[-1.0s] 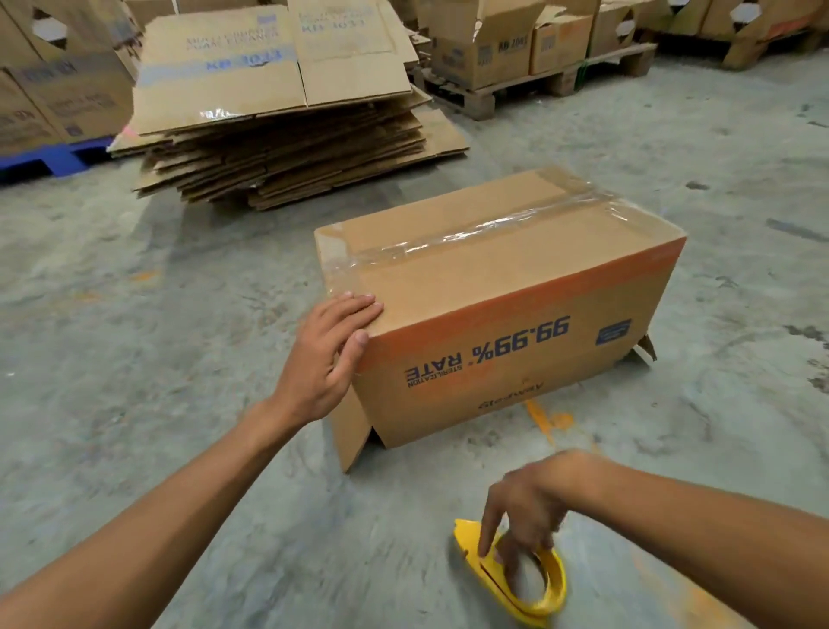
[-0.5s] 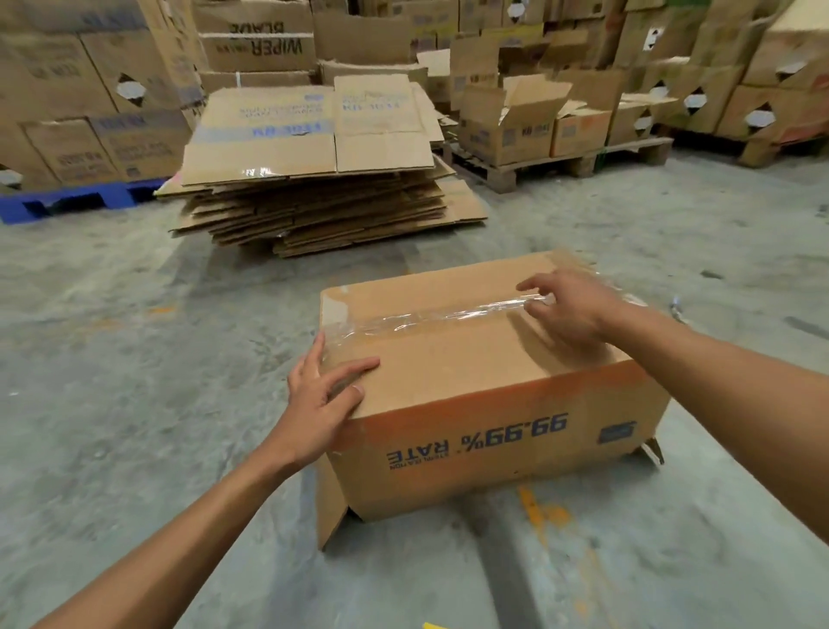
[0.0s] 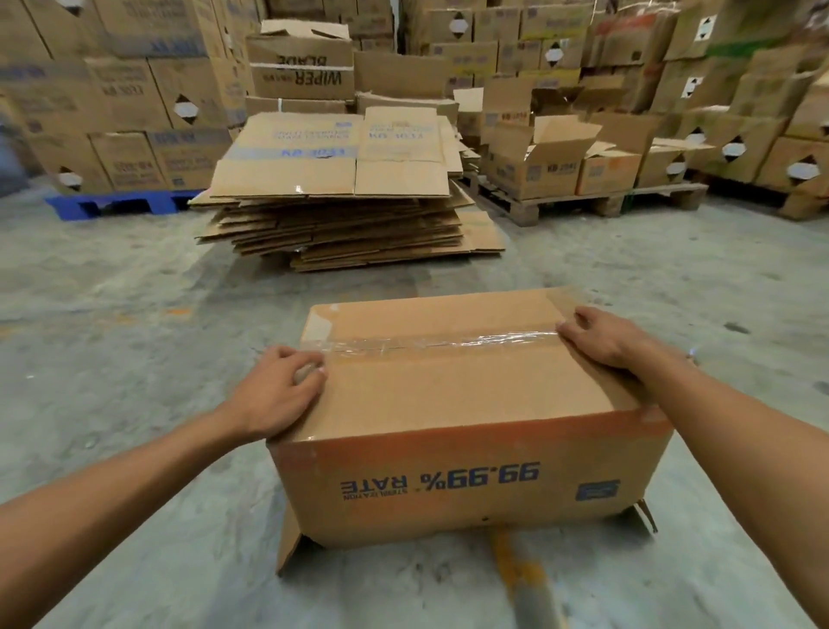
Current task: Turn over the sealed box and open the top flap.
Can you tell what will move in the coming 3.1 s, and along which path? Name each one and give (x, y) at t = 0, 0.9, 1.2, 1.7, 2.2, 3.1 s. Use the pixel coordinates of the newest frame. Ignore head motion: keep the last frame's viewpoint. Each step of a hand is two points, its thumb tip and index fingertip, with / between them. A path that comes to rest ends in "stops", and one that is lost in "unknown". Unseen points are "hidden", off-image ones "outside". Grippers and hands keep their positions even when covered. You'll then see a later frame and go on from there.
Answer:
cardboard box with orange stripe and 99.99% print: (466, 415) (354, 364) (367, 412) (361, 422) (364, 424) (344, 381)
left hand: (324, 367)/(324, 351) (232, 393)/(148, 334) (234, 435)/(185, 379) (191, 382)/(183, 372) (209, 376)/(212, 370) (211, 449)/(179, 407)
right hand: (557, 320)/(580, 311) (470, 354)/(521, 279) (483, 372)/(527, 315) (496, 345)/(496, 347) (479, 333)/(476, 331) (469, 392)/(490, 343)

